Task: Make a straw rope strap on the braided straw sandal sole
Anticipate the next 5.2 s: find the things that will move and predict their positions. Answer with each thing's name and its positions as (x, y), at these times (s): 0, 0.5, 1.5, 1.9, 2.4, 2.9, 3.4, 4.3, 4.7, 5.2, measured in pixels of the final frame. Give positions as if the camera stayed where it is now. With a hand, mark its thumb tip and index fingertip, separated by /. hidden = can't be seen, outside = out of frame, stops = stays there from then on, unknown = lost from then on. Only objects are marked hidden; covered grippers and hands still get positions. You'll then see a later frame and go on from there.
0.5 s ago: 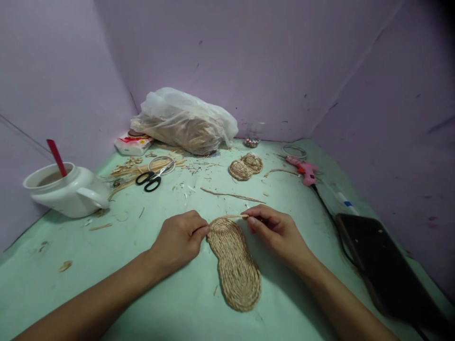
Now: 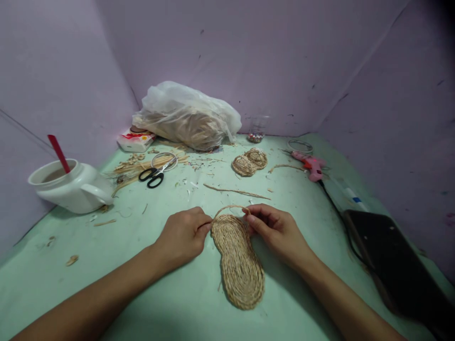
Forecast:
short straw rope strand: (230, 206) (231, 208) (233, 215) (236, 211) (237, 206) (237, 206) (236, 207) (236, 218) (236, 212) (235, 212)
right hand: (246, 217)/(241, 214) (245, 227)/(242, 225) (250, 213)/(240, 200) (265, 218)/(257, 211) (253, 223)/(250, 226) (252, 220)/(251, 220) (251, 221)/(250, 221) (251, 231)/(247, 230) stops

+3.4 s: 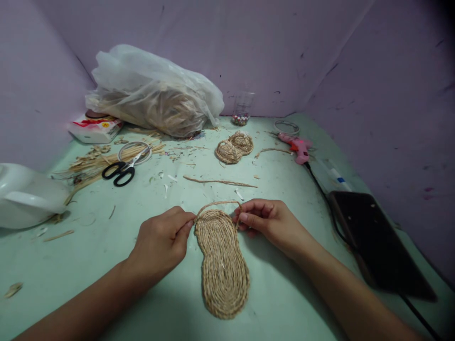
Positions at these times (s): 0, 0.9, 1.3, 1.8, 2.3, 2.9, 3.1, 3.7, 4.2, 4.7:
short straw rope strand: (220, 202) (219, 213) (219, 207) (219, 207) (217, 202) (216, 199) (217, 200) (217, 202) (217, 204) (219, 186)
left hand: (190, 222)/(198, 224) (190, 226)/(197, 228) (190, 231)/(195, 235) (192, 230)/(195, 236) (191, 226)/(195, 230) (192, 222)/(195, 227) (191, 223)/(195, 226) (188, 225)/(191, 231) (188, 226)/(194, 229) (185, 198)/(190, 204)
right hand: (235, 216)/(235, 216) (237, 226)/(232, 226) (237, 223)/(231, 224) (236, 225)/(230, 226) (234, 220)/(230, 220) (234, 221)/(229, 219) (235, 221)/(229, 220) (236, 223)/(231, 223) (236, 218)/(234, 220) (249, 199)/(244, 201)

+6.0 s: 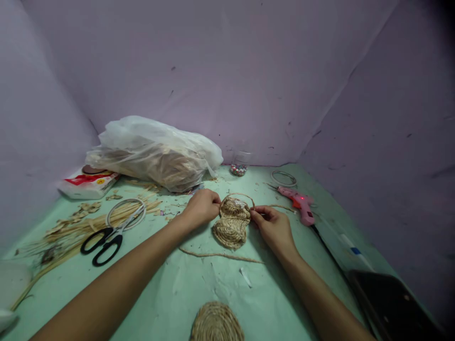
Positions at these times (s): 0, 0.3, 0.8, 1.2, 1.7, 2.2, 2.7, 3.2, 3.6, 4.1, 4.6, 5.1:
short straw rope strand: (238, 194) (238, 196) (240, 201) (240, 203) (237, 205) (238, 206) (237, 206) (238, 206) (239, 206) (239, 207) (239, 200) (240, 204)
left hand: (216, 207)/(221, 210) (218, 206)/(221, 209) (220, 207)/(223, 210) (220, 207)/(223, 210) (217, 209)/(220, 211) (223, 207)/(221, 214) (221, 207)/(220, 212) (220, 207)/(224, 209) (224, 206)/(225, 209) (224, 206)/(225, 210) (224, 195)/(226, 197) (226, 200)/(230, 202)
right hand: (251, 211)/(249, 211) (253, 213)/(251, 210) (262, 219)/(255, 214) (259, 213)/(252, 210) (254, 216)/(249, 215) (255, 216)/(250, 215) (253, 217)/(249, 216) (253, 216)/(248, 216) (255, 218)/(249, 217) (255, 221)/(249, 217) (255, 221)/(251, 220) (252, 222)/(250, 221)

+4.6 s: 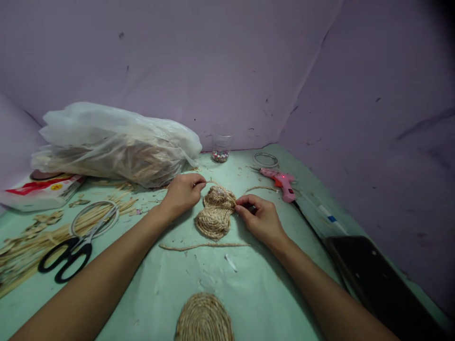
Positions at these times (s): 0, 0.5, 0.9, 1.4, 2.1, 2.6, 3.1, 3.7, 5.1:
short straw rope strand: (220, 188) (223, 192) (223, 194) (220, 198) stops
left hand: (204, 185)/(207, 187) (208, 190)/(213, 191) (208, 190)/(212, 190) (202, 194)/(209, 187) (203, 199)/(210, 199) (204, 199)/(207, 200) (206, 199)/(208, 201) (206, 199)/(208, 199) (199, 236)/(196, 232)
right hand: (238, 206)/(235, 206) (236, 208)/(234, 207) (237, 206)/(234, 207) (237, 207)/(234, 205) (236, 207)/(234, 206) (237, 207)/(233, 206) (237, 206)/(233, 204) (236, 206)/(233, 204) (239, 239)/(241, 236)

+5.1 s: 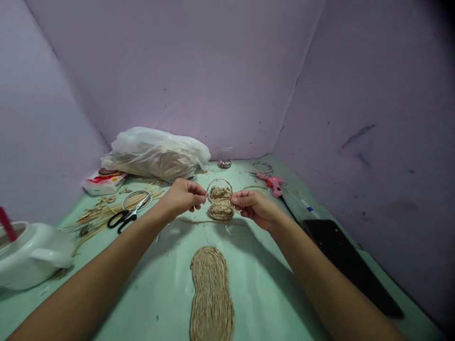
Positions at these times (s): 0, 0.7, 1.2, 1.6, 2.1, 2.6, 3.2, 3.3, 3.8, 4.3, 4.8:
short straw rope strand: (220, 179) (207, 227) (206, 230) (206, 230) (189, 219) (202, 230) (216, 237) stops
left hand: (208, 201)/(206, 200) (199, 263)/(196, 260) (193, 264)/(193, 261) (186, 259)/(191, 254) (163, 245)/(167, 243) (181, 249)/(184, 249) (192, 254)/(196, 255) (192, 254)/(197, 256) (194, 250)/(196, 256) (195, 249)/(195, 258) (195, 250)/(195, 254)
right hand: (231, 203)/(233, 204) (219, 256)/(223, 256) (218, 253)/(221, 250) (221, 251)/(223, 248) (227, 254)/(228, 257) (228, 244)/(221, 242) (241, 229)/(235, 224) (242, 230)/(233, 227) (248, 210)/(243, 206) (228, 199)/(224, 187) (253, 204)/(249, 202)

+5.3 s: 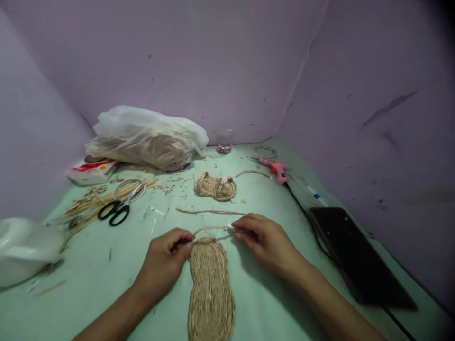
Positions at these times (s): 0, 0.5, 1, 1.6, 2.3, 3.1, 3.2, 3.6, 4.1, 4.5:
short straw rope strand: (213, 227) (206, 236) (205, 233) (208, 234) (208, 232) (206, 233) (206, 233) (210, 241) (185, 231) (193, 238)
braided straw sandal sole: (211, 289) (211, 289) (211, 289) (211, 289) (211, 289) (211, 289) (211, 289) (201, 290) (196, 302) (199, 301)
left hand: (192, 245)/(194, 246) (186, 260)/(192, 260) (183, 265)/(192, 262) (186, 261)/(192, 261) (187, 261)/(189, 260) (186, 262)/(187, 264) (186, 262)/(188, 264) (204, 268)/(201, 270) (154, 253)/(154, 255) (158, 284)/(160, 289)
right hand: (241, 235)/(231, 230) (228, 257)/(221, 258) (230, 260)/(222, 258) (230, 261)/(223, 261) (232, 261)/(223, 259) (228, 262)/(223, 258) (225, 263)/(223, 256) (204, 278)/(215, 266) (197, 269)/(204, 267) (207, 274)/(215, 269)

